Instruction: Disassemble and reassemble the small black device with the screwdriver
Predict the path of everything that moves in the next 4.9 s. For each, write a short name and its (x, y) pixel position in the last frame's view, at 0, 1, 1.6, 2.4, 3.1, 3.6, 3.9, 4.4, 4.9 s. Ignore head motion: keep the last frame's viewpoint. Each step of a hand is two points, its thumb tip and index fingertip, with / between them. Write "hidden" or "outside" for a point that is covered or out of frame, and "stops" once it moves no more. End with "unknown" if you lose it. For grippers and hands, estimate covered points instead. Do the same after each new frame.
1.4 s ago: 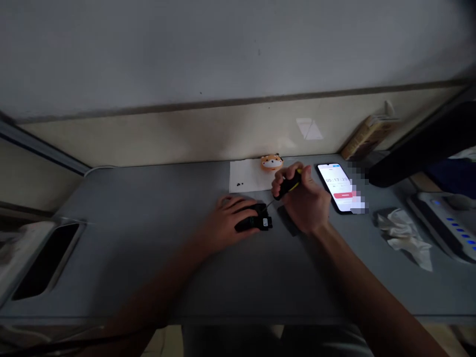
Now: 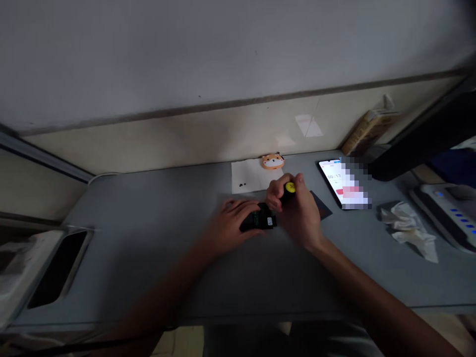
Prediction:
right hand: (300, 168)/(281, 197) (298, 161)/(281, 189) (294, 164)/(280, 191) (291, 170)/(276, 194) (289, 170)/(277, 196) (291, 166)/(283, 194) stops

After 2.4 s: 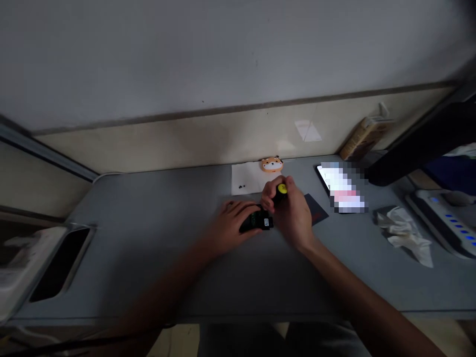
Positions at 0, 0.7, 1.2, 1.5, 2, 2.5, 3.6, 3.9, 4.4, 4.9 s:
right hand: (287, 172)/(273, 196) (285, 173)/(274, 197) (287, 169)/(279, 195) (289, 167)/(283, 193) (288, 171)/(280, 198) (289, 169)/(282, 196) (290, 168)/(283, 195) (286, 175)/(277, 200) stops

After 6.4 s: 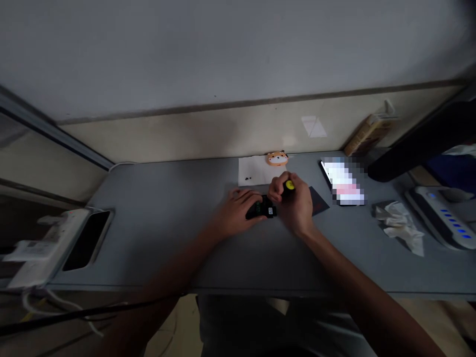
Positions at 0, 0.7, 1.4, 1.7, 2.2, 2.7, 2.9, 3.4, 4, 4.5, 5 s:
black and yellow screwdriver: (287, 190) (288, 188) (291, 186) (293, 185) (291, 186) (295, 182) (297, 183) (294, 184) (298, 184) (295, 184) (293, 184)
left hand: (266, 216)/(264, 204) (269, 215)/(265, 203) (268, 217)/(265, 202) (268, 217)/(264, 202) (267, 217)/(265, 202) (268, 217)/(267, 203) (267, 216)/(266, 202) (266, 216)/(266, 202) (265, 212)/(266, 199) (259, 207)/(263, 200) (259, 205)/(264, 199)
right hand: (290, 168)/(283, 192) (291, 165)/(283, 191) (292, 163)/(287, 188) (294, 163)/(289, 187) (294, 163)/(287, 189) (297, 159)/(292, 185) (295, 161)/(291, 186) (297, 160)/(293, 184) (298, 163)/(294, 186) (296, 164)/(290, 185) (295, 165)/(288, 184)

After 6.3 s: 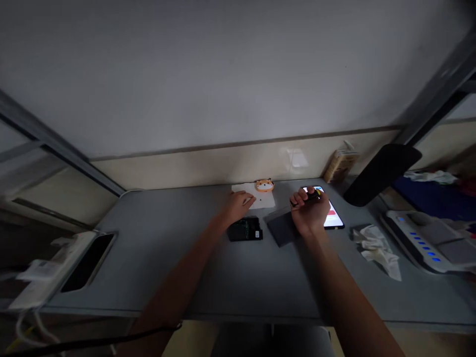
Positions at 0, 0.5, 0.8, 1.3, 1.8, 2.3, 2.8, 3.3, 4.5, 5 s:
black and yellow screwdriver: (311, 197) (251, 193) (241, 201) (245, 201) stops
left hand: (254, 200)/(253, 204) (235, 212)/(232, 222) stops
right hand: (313, 187)/(311, 193) (254, 175)/(255, 192) (236, 187)/(240, 201) (242, 186)/(245, 200) stops

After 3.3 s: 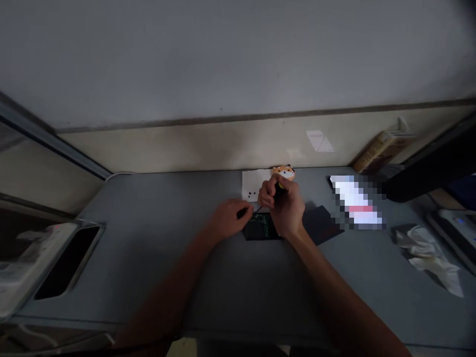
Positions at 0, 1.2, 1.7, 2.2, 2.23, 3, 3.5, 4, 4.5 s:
right hand: (277, 174)/(277, 195) (278, 176)/(277, 195) (278, 174)/(277, 196) (281, 174)/(280, 193) (282, 173)/(281, 192) (276, 179)/(276, 193) (271, 182)/(270, 201) (274, 181)/(273, 198) (276, 180)/(274, 198)

